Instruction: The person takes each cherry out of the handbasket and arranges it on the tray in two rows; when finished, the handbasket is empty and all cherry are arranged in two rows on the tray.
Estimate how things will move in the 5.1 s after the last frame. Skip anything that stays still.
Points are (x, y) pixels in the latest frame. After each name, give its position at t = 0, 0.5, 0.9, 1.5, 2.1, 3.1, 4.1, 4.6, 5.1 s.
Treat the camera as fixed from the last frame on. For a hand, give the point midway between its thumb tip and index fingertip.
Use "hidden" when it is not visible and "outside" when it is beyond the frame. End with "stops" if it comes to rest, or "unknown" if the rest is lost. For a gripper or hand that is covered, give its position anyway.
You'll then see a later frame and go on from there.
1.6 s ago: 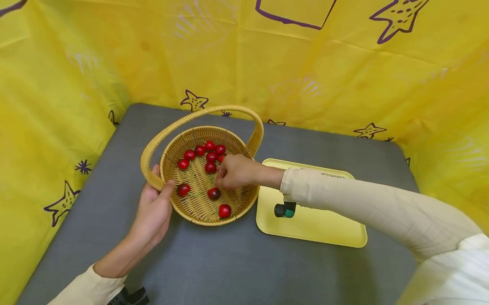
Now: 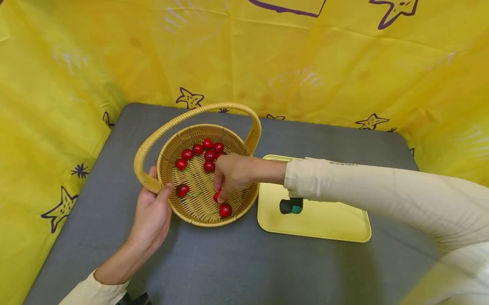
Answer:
dark red cherry: (219, 197) (263, 183) (281, 171) (274, 168) stops
right hand: (216, 199) (262, 187) (279, 173) (272, 171) (270, 171) (278, 166) (222, 195) (219, 210) (220, 214)

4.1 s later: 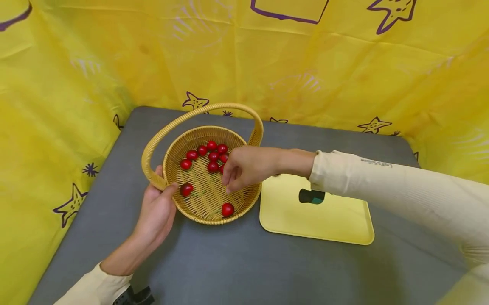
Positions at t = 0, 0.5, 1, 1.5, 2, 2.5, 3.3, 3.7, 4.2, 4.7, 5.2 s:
red cherry: (228, 209) (228, 209) (227, 211) (227, 210) (229, 197) (270, 165) (291, 173) stops
right hand: (224, 192) (221, 208) (222, 211) (222, 212) (225, 199) (269, 167) (291, 175) (290, 175) (290, 175) (296, 174) (293, 179)

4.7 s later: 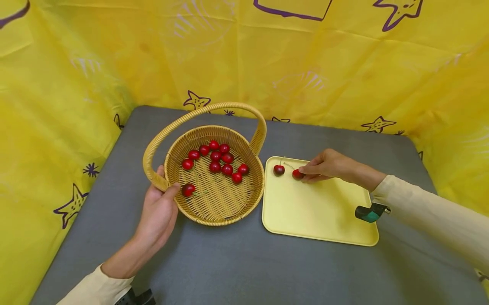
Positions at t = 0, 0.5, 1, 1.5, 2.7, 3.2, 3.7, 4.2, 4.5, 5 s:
red cherry: (237, 178) (237, 178) (237, 178) (237, 178) hidden (229, 177) (232, 193) (233, 196) (264, 179) (308, 167)
right hand: (299, 174) (297, 179) (298, 178) (279, 168) (232, 177) (226, 183) (226, 194) (229, 195) (263, 178) (310, 168)

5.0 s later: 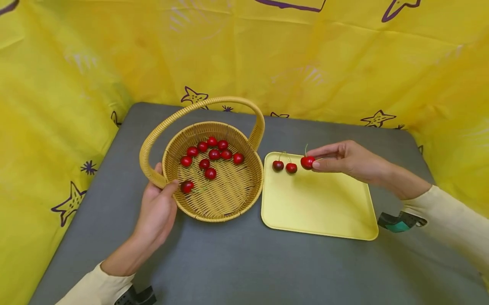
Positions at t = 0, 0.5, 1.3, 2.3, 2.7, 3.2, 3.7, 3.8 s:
right hand: (309, 164) (308, 169) (304, 170) (306, 170) (314, 162) (258, 174) (207, 179) (205, 178)

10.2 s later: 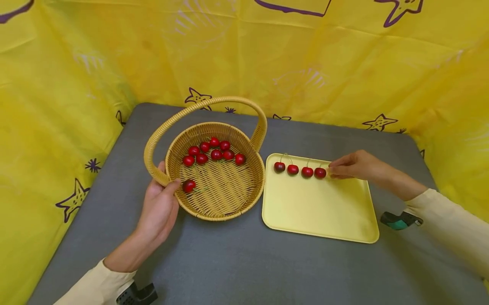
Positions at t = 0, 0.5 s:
right hand: (328, 169) (294, 160)

